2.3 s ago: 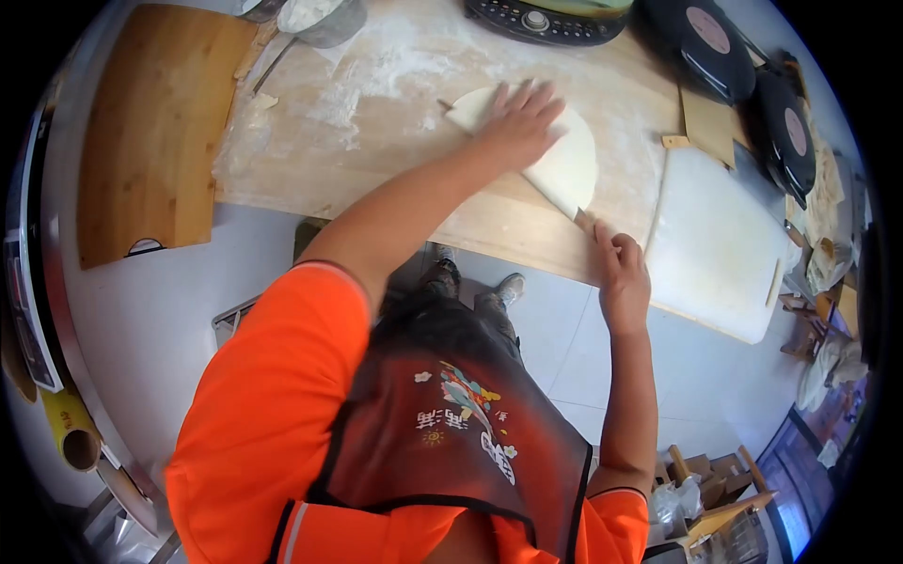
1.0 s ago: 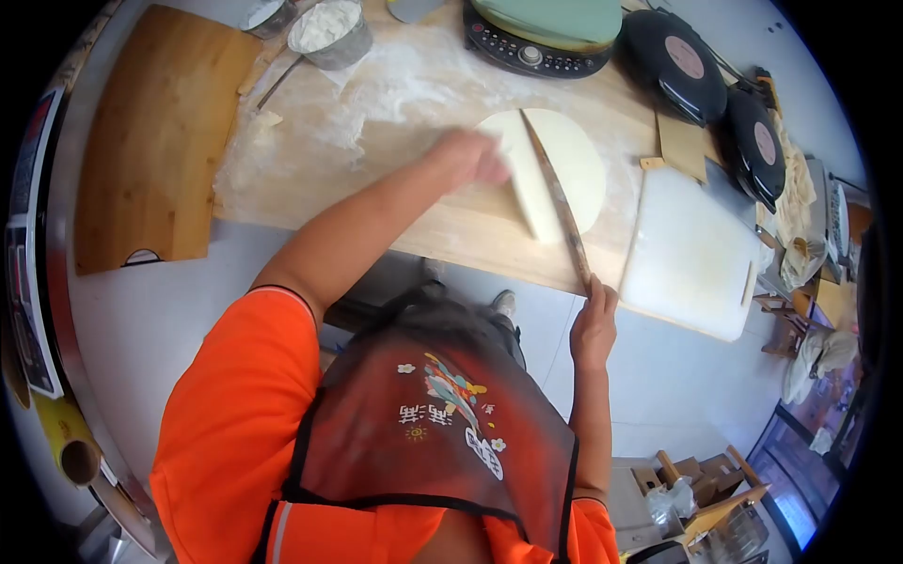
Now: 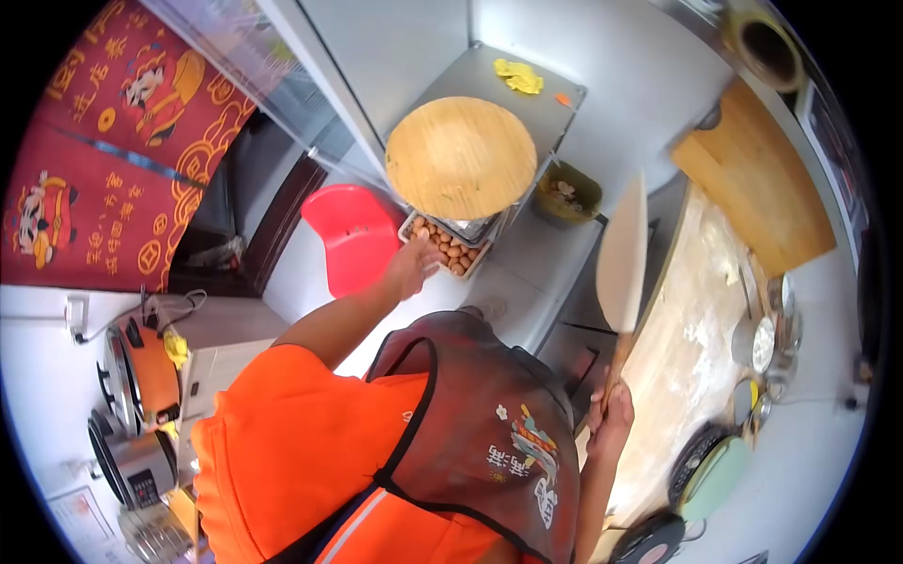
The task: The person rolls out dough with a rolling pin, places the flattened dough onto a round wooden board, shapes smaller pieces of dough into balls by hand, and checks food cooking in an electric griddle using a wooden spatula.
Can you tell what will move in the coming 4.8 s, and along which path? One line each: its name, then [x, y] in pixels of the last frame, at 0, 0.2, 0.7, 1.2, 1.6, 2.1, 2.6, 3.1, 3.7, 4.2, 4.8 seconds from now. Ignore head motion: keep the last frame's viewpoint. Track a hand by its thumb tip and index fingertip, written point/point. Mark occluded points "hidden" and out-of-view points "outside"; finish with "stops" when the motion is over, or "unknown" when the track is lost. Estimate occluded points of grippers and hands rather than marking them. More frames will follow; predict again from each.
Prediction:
tapered wooden rolling pin: [629, 313] [603, 230] [639, 253] [672, 351] [697, 362] [696, 357] [733, 374] [641, 338] [643, 338] [656, 373] [617, 463]
large flat dough sheet: [622, 257] [565, 181] [612, 192] [685, 294] [722, 306] [725, 303] [762, 336] [701, 339] [532, 160] [482, 148] [490, 129]
round wooden board: [461, 158] [461, 158] [463, 148] [581, 204] [624, 188] [617, 191] [681, 270] [689, 322] [522, 166] [475, 156] [636, 141]
left hand: [421, 232]/[433, 244] [415, 206]/[428, 214] [428, 187]/[434, 183] [543, 210]/[550, 208] [586, 173]/[593, 176] [592, 202]/[595, 202] [612, 282]/[622, 277] [625, 329]/[634, 327] [490, 218]/[501, 207] [461, 200]/[468, 197] [671, 317]/[687, 313]
right hand: [620, 382]/[609, 368] [612, 305]/[596, 294] [636, 324]/[620, 310] [651, 411]/[642, 395] [670, 415]/[663, 399] [675, 409]/[667, 393] [701, 443]/[703, 428] [609, 427]/[635, 407] [615, 408]/[644, 381] [603, 450]/[634, 429] [568, 487]/[596, 485]

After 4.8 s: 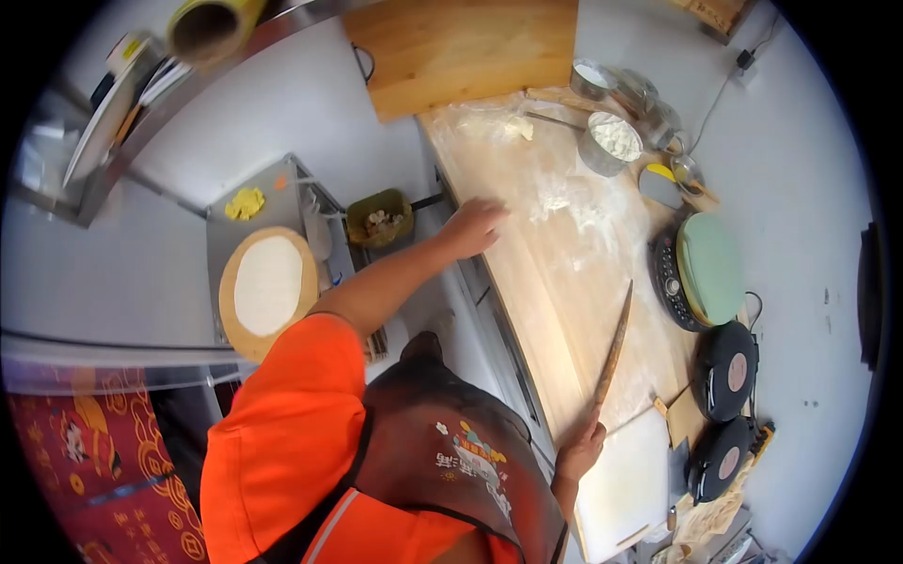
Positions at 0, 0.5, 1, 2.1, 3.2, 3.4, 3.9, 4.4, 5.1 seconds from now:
small piece of dough: hidden hidden hidden hidden hidden [523, 137] [531, 143] [570, 233] [561, 233]
lump of dough: [497, 127] [497, 127] [497, 127] [497, 121] [509, 141] [504, 143] [509, 148] [480, 122] [480, 122]
clear plastic wrap: [483, 130] [496, 126] [483, 122] [524, 130] [499, 147] [499, 147] [499, 147] [499, 124] [502, 138]
left hand: [497, 234]/[508, 213] [485, 126]/[485, 116] [462, 103]/[455, 102] [509, 116]/[516, 111] [509, 147]/[515, 130] [515, 148]/[523, 129] [518, 143]/[519, 137] [548, 143]/[542, 108] [553, 205]/[572, 219]
right hand: [584, 429]/[601, 407] [567, 265]/[580, 241] [512, 146]/[518, 134] [550, 154]/[553, 156] [510, 139]/[521, 132] [517, 133]/[525, 130] [523, 136]/[527, 136] [579, 218]/[566, 230] [573, 213]/[588, 202]

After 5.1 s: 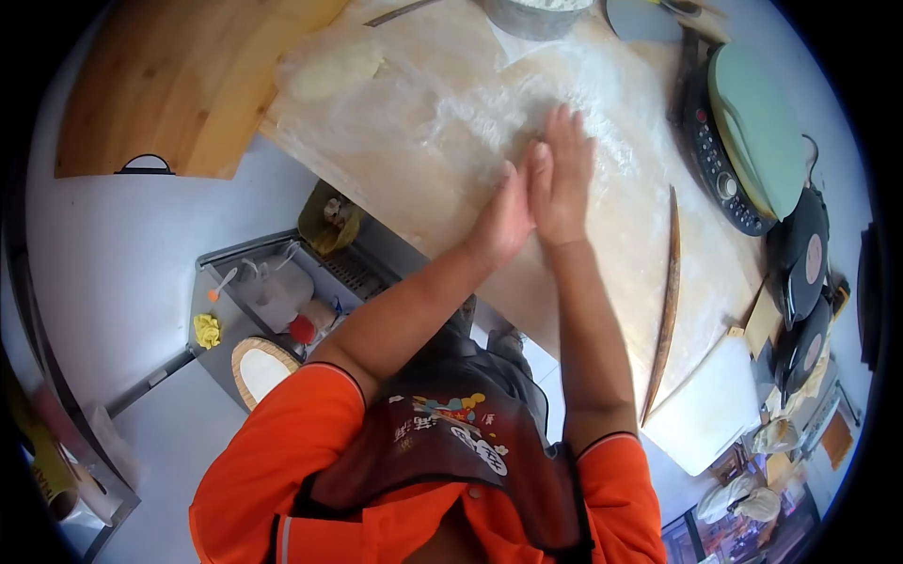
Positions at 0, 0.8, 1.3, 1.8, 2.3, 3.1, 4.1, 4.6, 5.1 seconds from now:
tapered wooden rolling pin: [670, 307] [670, 307] [670, 307] [670, 307] [670, 307] [670, 307] [655, 275] [618, 233] [620, 247]
small piece of dough: [536, 190] [517, 206] [538, 214] [647, 283] [648, 292] [598, 226] [598, 247] [599, 230] [607, 238]
left hand: [501, 158]/[542, 146] [490, 161]/[533, 143] [500, 163]/[479, 100] [592, 200]/[643, 159] [568, 238]/[560, 159] [592, 258]/[625, 218] [572, 274]/[583, 263] [612, 161]/[611, 110] [617, 176]/[625, 125]
right hand: [539, 151]/[555, 112] [516, 192]/[530, 149] [536, 220]/[546, 184] [669, 297]/[655, 259] [658, 296]/[661, 279] [690, 281]/[677, 244] [658, 368]/[669, 356] [665, 263]/[695, 236] [667, 283]/[695, 254]

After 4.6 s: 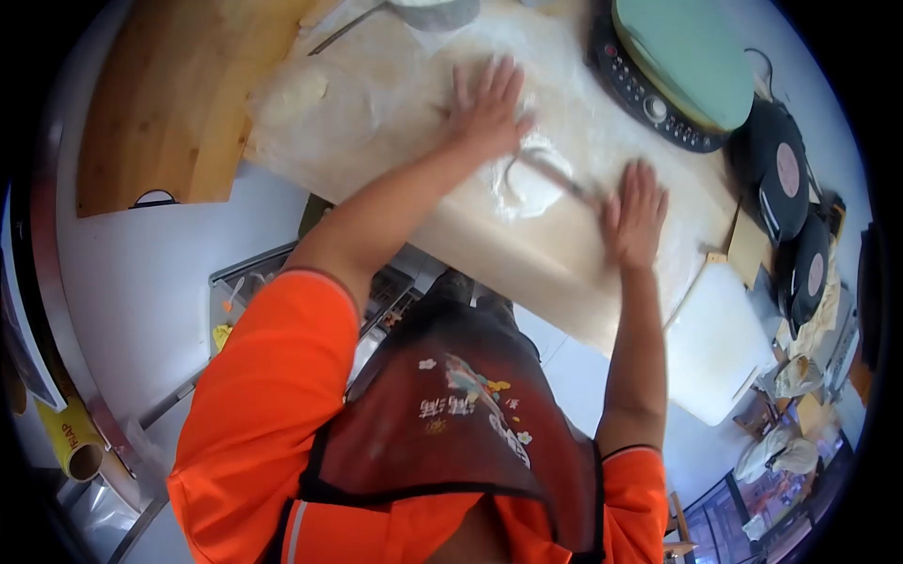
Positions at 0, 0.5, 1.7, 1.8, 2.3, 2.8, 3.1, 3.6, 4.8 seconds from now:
tapered wooden rolling pin: [562, 180] [565, 193] [552, 209] [571, 177] [572, 170] [569, 173] [526, 248] [525, 245] [545, 206]
small piece of dough: [535, 179] [544, 184] [542, 190] [546, 181] [546, 177] [548, 179] [542, 197] [542, 194] [543, 189]
left hand: [532, 115]/[519, 71] [540, 127]/[535, 80] [516, 139]/[525, 100] [542, 93]/[543, 56] [536, 86]/[537, 50] [541, 89]/[543, 52] [483, 202]/[494, 157] [482, 182]/[498, 143] [504, 139]/[512, 100]
right hand: [610, 197]/[635, 165] [618, 216]/[640, 182] [608, 255]/[627, 216] [632, 216]/[650, 181] [627, 215]/[647, 178] [625, 221]/[643, 186] [560, 316]/[589, 272] [565, 314]/[589, 273] [586, 272]/[610, 227]

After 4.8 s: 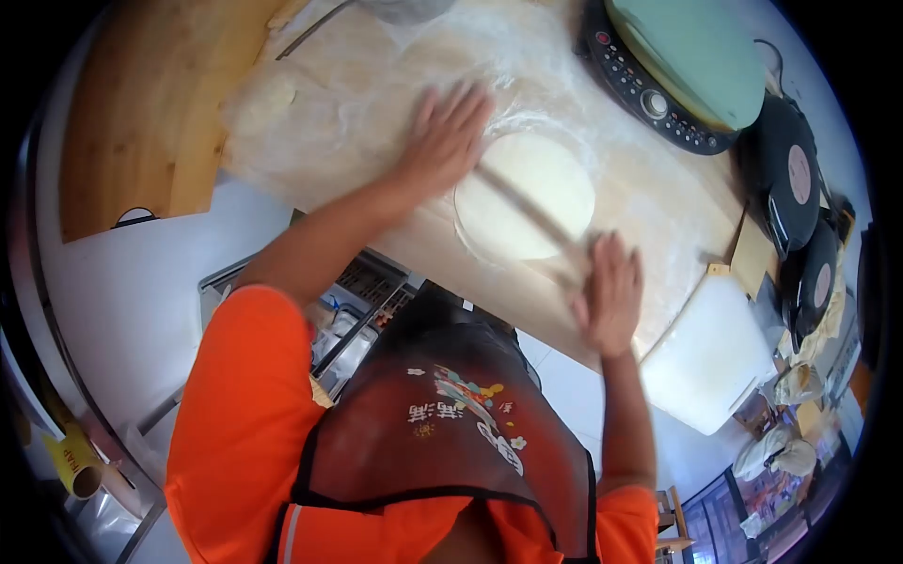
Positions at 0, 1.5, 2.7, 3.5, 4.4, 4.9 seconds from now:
tapered wooden rolling pin: [531, 211] [687, 300] [547, 219] [530, 241] [550, 255] [564, 237]
small piece of dough: [525, 196] [702, 263] [545, 186] [579, 212] [569, 224] [573, 214]
left hand: [483, 140]/[491, 96] [585, 193]/[614, 151] [576, 142]/[592, 110] [523, 184]/[512, 163] [548, 244]/[591, 209] [600, 189]/[620, 160]
right hand: [572, 287]/[600, 239] [660, 385]/[661, 376] [575, 324]/[583, 293] [517, 337]/[538, 305] [574, 347]/[578, 317] [603, 345]/[611, 310]

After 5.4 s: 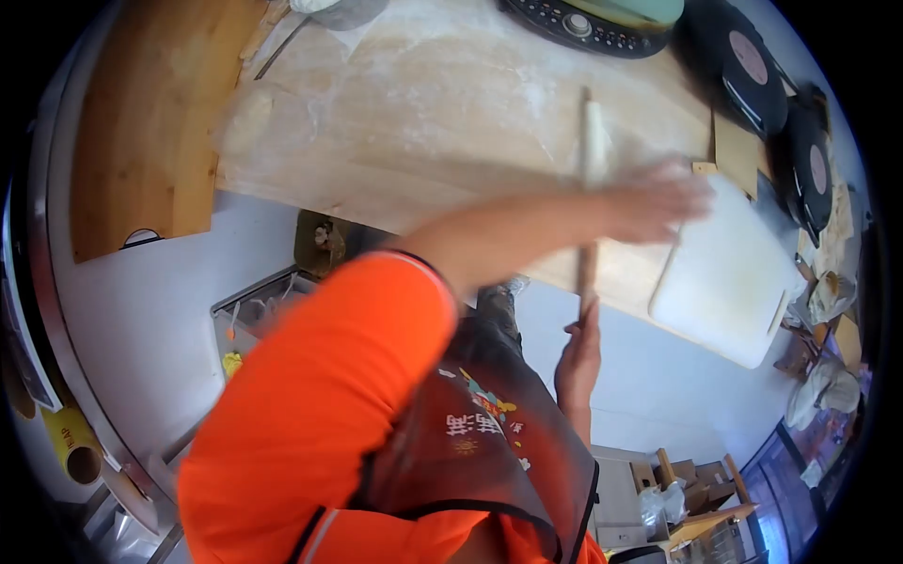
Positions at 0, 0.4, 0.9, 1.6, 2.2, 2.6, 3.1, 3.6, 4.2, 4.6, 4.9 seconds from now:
tapered wooden rolling pin: [590, 211] [521, 182] [579, 181] [543, 189] [564, 199] [588, 170] [515, 240] [503, 205] [556, 194] [576, 172] [563, 209]
small piece of dough: [598, 162] [571, 155] [579, 155] [544, 158] [598, 161] [571, 160] [538, 163] [519, 163] [599, 163] [573, 153] [571, 152]
left hand: [676, 244]/[708, 216] [526, 154]/[520, 123] [578, 141]/[579, 108] [534, 150]/[552, 115] [587, 203]/[596, 163] [521, 145]/[517, 156] [471, 231]/[504, 202] [496, 198]/[524, 167] [564, 188]/[577, 158] [517, 111]/[522, 128] [545, 193]/[579, 164]
right hand: [579, 332]/[596, 300] [508, 282]/[531, 244] [639, 275]/[636, 240] [584, 286]/[586, 248] [550, 315]/[569, 277] [634, 285]/[639, 251] [582, 343]/[575, 309] [540, 312]/[545, 270] [529, 303]/[553, 267] [634, 281]/[638, 248] [622, 311]/[620, 275]

